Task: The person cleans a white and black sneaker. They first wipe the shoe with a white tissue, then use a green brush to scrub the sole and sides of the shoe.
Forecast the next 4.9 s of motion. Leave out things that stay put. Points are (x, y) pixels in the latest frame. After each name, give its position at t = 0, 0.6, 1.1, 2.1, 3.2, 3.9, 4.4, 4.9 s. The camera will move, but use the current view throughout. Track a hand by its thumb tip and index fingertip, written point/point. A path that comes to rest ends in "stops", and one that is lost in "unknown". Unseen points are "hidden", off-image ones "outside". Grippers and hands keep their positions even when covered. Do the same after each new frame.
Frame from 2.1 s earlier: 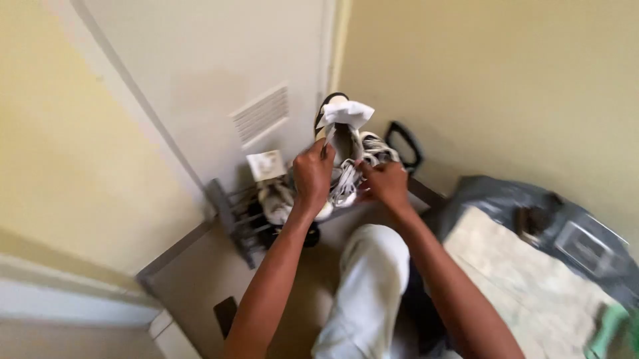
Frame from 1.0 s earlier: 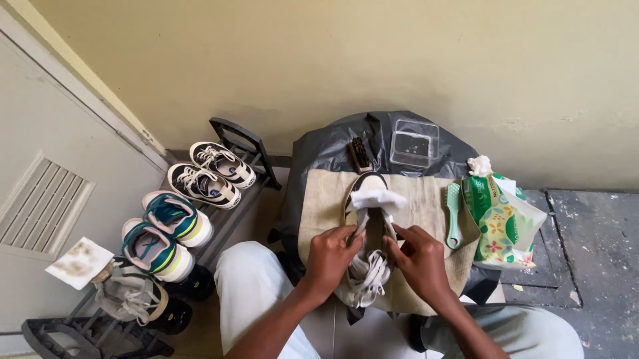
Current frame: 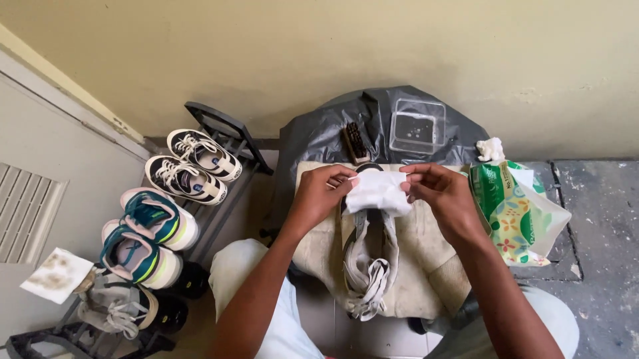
white tissue: (378, 191) (378, 189) (376, 203) (377, 197) (375, 243) (436, 222) (449, 237) (403, 245)
left hand: (353, 183)/(356, 174) (353, 173)/(354, 159) (369, 217)/(374, 185) (340, 186)/(351, 180) (357, 278)/(363, 272) (364, 211)/(361, 180) (366, 249)/(373, 229) (369, 250)/(350, 207)
right hand: (404, 189)/(404, 169) (407, 176)/(410, 157) (382, 217)/(383, 191) (411, 187)/(391, 182) (418, 289)/(413, 276) (471, 235)/(470, 226) (446, 221)/(434, 216) (387, 243)/(389, 230)

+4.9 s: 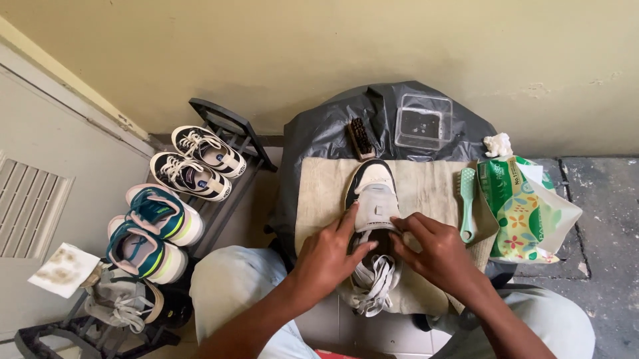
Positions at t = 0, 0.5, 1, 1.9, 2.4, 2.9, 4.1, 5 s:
white and black sneaker: (373, 227) (385, 218) (391, 208) (385, 215) stops
white tissue: (409, 240) (399, 247) (388, 241) (418, 205) (406, 198) (403, 220) (404, 221) (485, 142)
white shoelace bundle: (376, 285) (340, 256) (334, 205) stops
left hand: (374, 245)/(355, 203) (359, 214)/(380, 198) (362, 184)/(391, 189) (401, 230)/(378, 155) (385, 222)/(391, 196) (390, 221)/(383, 211) (387, 226)/(392, 209) (341, 179)/(346, 176)
right hand: (392, 238)/(395, 225) (395, 235)/(400, 242) (371, 228)/(383, 221) (434, 220)/(440, 174) (415, 223)/(414, 195) (408, 233)/(417, 202) (408, 235)/(402, 201) (497, 138)/(494, 131)

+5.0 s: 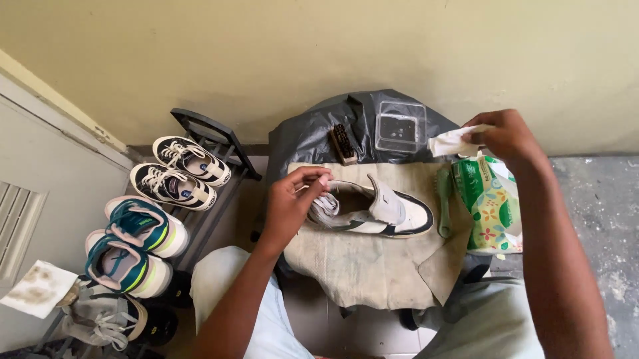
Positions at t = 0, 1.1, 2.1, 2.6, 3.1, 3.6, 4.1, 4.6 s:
white and black sneaker: (371, 211) (371, 211) (371, 211) (387, 221) (379, 223) (368, 222) (357, 216) (365, 220)
white tissue: (454, 143) (440, 151) stops
white shoelace bundle: (326, 204) (319, 204) (320, 149) (312, 152) stops
green brush: (443, 201) (443, 201) (443, 201) (459, 200) (453, 194) (451, 188) (444, 186) (443, 186)
left hand: (326, 178)/(331, 176) (309, 205)/(309, 198) (325, 157)/(311, 136) (368, 232)/(358, 213) (360, 220)/(349, 211) (337, 209)/(339, 204) (337, 209)/(339, 208) (359, 226)/(357, 221)
right hand: (465, 139)/(462, 133) (419, 201)/(415, 197) (434, 189)/(429, 187) (445, 214)/(447, 210) (435, 213)/(439, 210) (434, 204)/(436, 203) (440, 209)/(444, 208) (445, 217)/(448, 205)

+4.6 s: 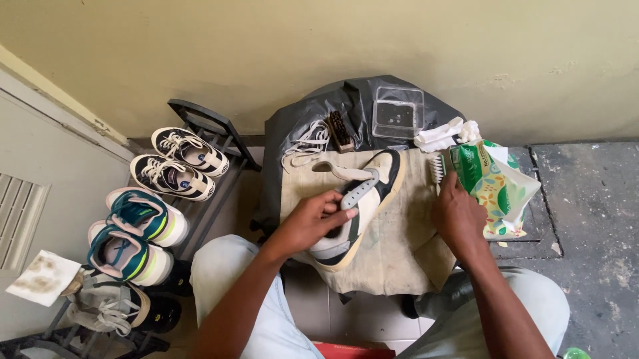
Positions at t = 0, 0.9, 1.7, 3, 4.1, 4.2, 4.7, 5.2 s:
white and black sneaker: (356, 207) (346, 203) (344, 204) (341, 203) (339, 199) (339, 200) (343, 193) (340, 199)
green brush: (438, 172) (426, 106) (396, 112) (361, 222) (338, 261) (345, 229) (342, 258) (356, 199)
left hand: (353, 214)/(352, 209) (348, 216)/(340, 196) (345, 215)/(345, 203) (328, 192)/(316, 208) (322, 192)/(312, 208) (321, 192)/(316, 202) stops
right hand: (444, 205)/(447, 192) (439, 122)/(430, 117) (410, 130)/(401, 124) (358, 260)/(365, 237) (347, 298)/(343, 274) (357, 274)/(351, 244) (360, 296)/(346, 271) (372, 243)/(363, 213)

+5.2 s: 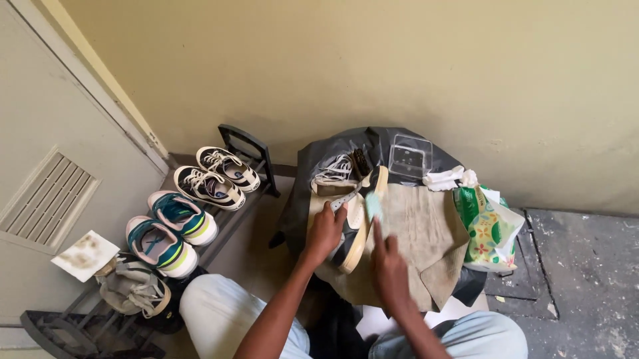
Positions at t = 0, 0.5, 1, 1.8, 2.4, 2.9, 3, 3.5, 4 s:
green brush: (373, 209) (385, 186) (376, 209) (379, 192) (385, 169) (386, 196) (402, 178) (372, 237) (367, 232)
right hand: (382, 251)/(378, 221) (390, 224)/(390, 195) (385, 247)/(382, 218) (384, 230)/(385, 200) (394, 200)/(386, 174) (393, 224)/(383, 203) (408, 213)/(401, 184) (385, 280)/(374, 246) (382, 272)/(371, 241)

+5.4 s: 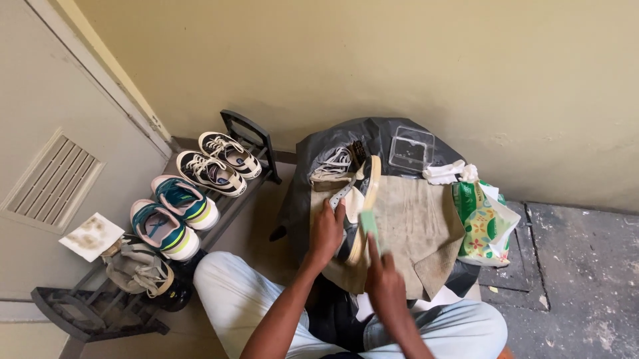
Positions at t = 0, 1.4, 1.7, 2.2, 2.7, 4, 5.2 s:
green brush: (369, 226) (371, 183) (368, 244) (369, 204) (368, 184) (370, 193) (382, 166)
right hand: (379, 270)/(372, 237) (380, 218)/(368, 190) (380, 290)/(367, 258) (381, 244)/(370, 214) (377, 220)/(368, 190) (373, 236)/(368, 201) (383, 198)/(379, 173)

